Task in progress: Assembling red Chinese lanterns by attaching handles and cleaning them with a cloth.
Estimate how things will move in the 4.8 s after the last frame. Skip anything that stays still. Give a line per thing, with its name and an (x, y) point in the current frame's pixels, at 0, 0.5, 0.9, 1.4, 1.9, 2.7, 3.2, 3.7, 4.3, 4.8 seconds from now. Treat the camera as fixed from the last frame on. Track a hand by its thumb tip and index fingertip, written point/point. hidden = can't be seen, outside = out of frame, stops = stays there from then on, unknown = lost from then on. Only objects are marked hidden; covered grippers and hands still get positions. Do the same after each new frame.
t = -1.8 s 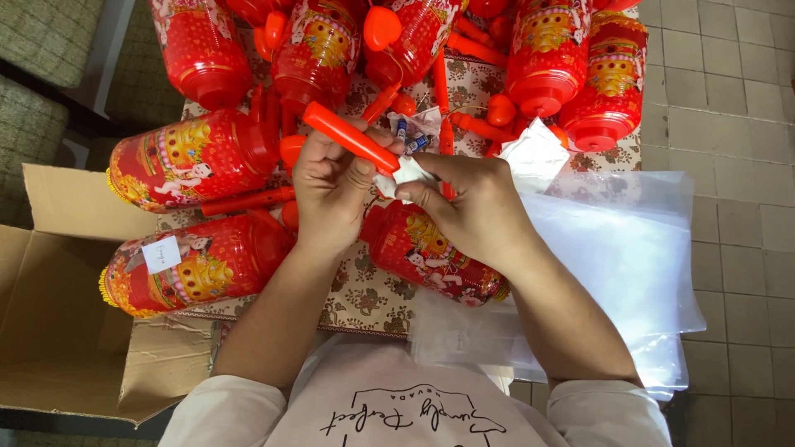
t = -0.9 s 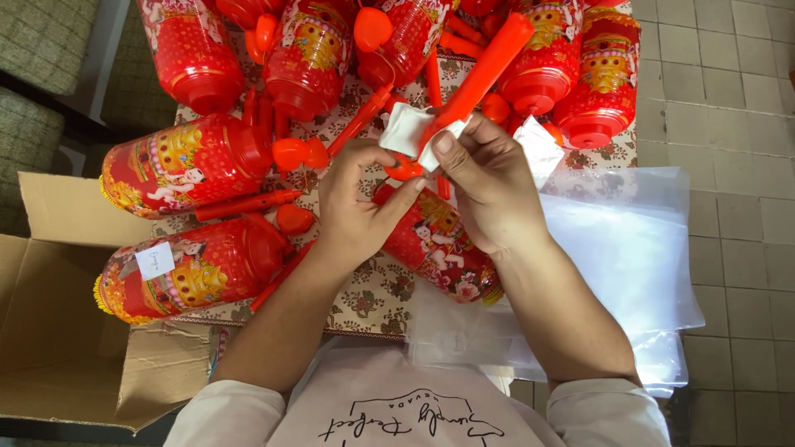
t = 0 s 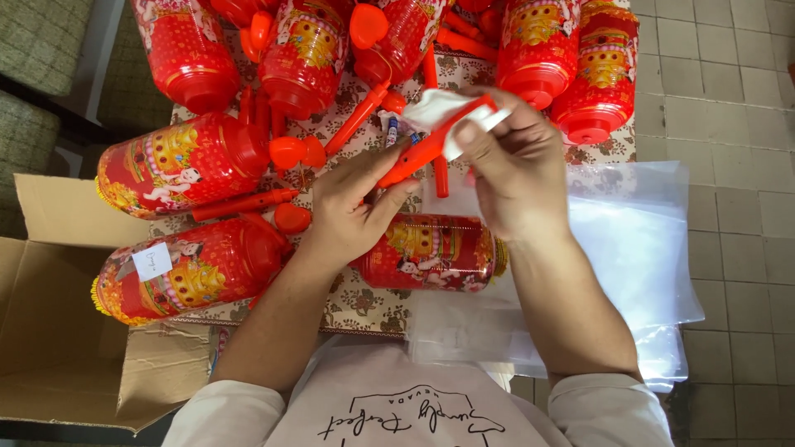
red plastic lantern handle: (435, 142) (436, 146) (432, 140) (430, 144) (426, 143) (410, 167) (386, 155) (399, 165) (400, 165) (398, 176)
white cleaning cloth: (450, 117) (462, 116) (467, 89) (471, 101) (473, 98) (464, 117) (441, 117) (425, 162) (423, 163) (422, 174)
left hand: (417, 175)/(411, 138) (411, 188)/(409, 161) (405, 181)/(405, 159) (404, 185)/(401, 153) (399, 182)/(396, 148) (390, 197)/(397, 177) (381, 172)/(374, 154) (392, 167)/(404, 161) (403, 177)/(399, 158) (410, 189)/(403, 161)
right hand: (461, 123)/(464, 93) (480, 130)/(471, 136) (470, 127)/(514, 53) (472, 132)/(547, 74) (466, 134)/(517, 81) (458, 159)/(477, 134) (445, 125)/(437, 122) (417, 175)/(414, 153) (418, 172)/(409, 154) (414, 184)/(403, 160)

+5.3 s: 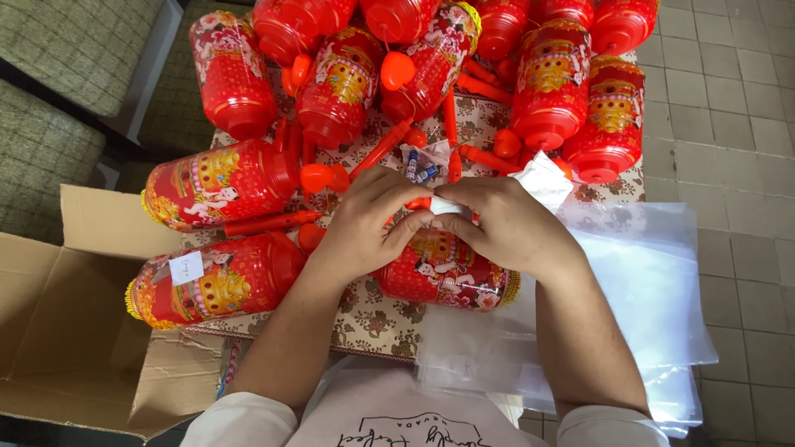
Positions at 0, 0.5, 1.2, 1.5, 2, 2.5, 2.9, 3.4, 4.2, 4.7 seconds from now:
red plastic lantern handle: (425, 204) (428, 201) (435, 202) (428, 190) (401, 134) (360, 145) (329, 112) (340, 228) hidden hidden
white cleaning cloth: (448, 206) (450, 203) (458, 210) (490, 189) (435, 201) (416, 216) (426, 208) (469, 170) (441, 175) (421, 199)
red Chinese lantern: (443, 267) (443, 267) (443, 267) (443, 267) (444, 263) (438, 274) (444, 273) (468, 263) (453, 262) (458, 267)
red heart ornament on string: hidden hidden hidden (374, 206) (392, 211) (401, 215) (404, 207) (446, 175) (424, 178) (409, 178)
left hand: (434, 215)/(433, 194) (426, 206)/(427, 189) (420, 201)/(425, 197) (416, 198)/(410, 178) (356, 174)/(365, 159) (351, 180)/(365, 163) (345, 169)/(345, 123) (411, 230)/(409, 193) (430, 218)/(412, 159) (408, 191)/(396, 160)
right hand: (437, 220)/(429, 196) (431, 217)/(428, 188) (442, 211)/(438, 199) (468, 181)/(462, 178) (440, 195)/(415, 184) (394, 233)/(392, 200) (413, 215)/(397, 190) (455, 181)/(443, 150) (434, 190)/(429, 156) (440, 198)/(422, 155)

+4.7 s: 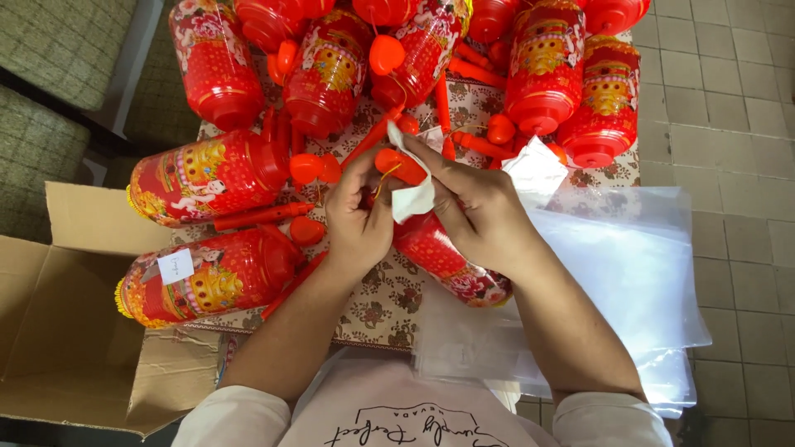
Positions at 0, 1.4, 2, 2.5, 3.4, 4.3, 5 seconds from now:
white cleaning cloth: (412, 186) (428, 193) (438, 197) (435, 190) (418, 176) (424, 169) (410, 161)
red heart ornament on string: (400, 165) (419, 174) (402, 171) (401, 191) (399, 165) (406, 188) (388, 181)
left hand: (399, 178)/(386, 146) (400, 192)/(402, 151) (374, 182)/(371, 137) (395, 185)/(403, 176) (389, 184)/(400, 150) (415, 198)/(424, 170) (390, 193)/(393, 156)
right hand: (432, 185)/(412, 140) (411, 186)/(411, 155) (420, 191)/(404, 146) (417, 202)/(400, 153) (431, 179)/(416, 136) (432, 169)/(433, 156) (438, 154)/(426, 149)

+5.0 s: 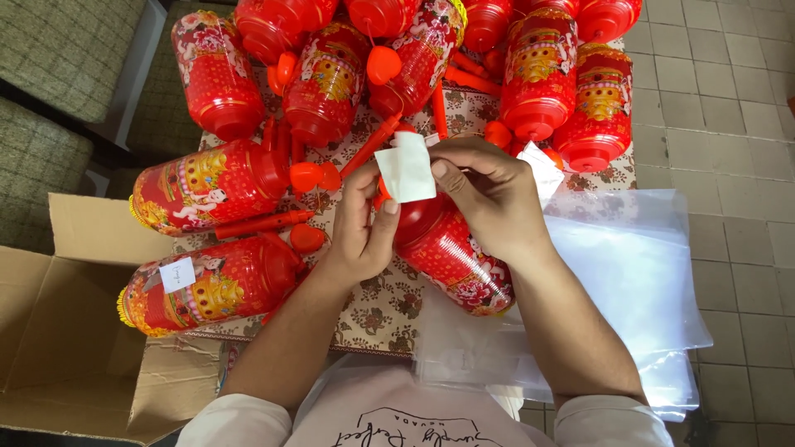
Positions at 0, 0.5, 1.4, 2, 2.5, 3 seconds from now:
white cleaning cloth: (407, 169) (418, 188) (403, 195) (442, 188) (475, 165) (477, 160)
red Chinese lantern: (455, 256) (457, 254) (459, 263) (466, 259) (465, 268) (473, 274)
red heart ornament on string: (386, 189) (386, 195) (390, 184) (392, 177) (400, 209) hidden
left hand: (388, 200)/(392, 164) (401, 197)/(398, 170) (388, 194)/(369, 165) (394, 189)/(381, 166) (396, 213)/(410, 194) (421, 296)/(476, 239)
right hand: (435, 161)/(423, 157) (431, 185)/(424, 168) (405, 217)/(399, 168) (451, 190)/(435, 186) (502, 173)/(485, 169) (500, 169)/(506, 189)

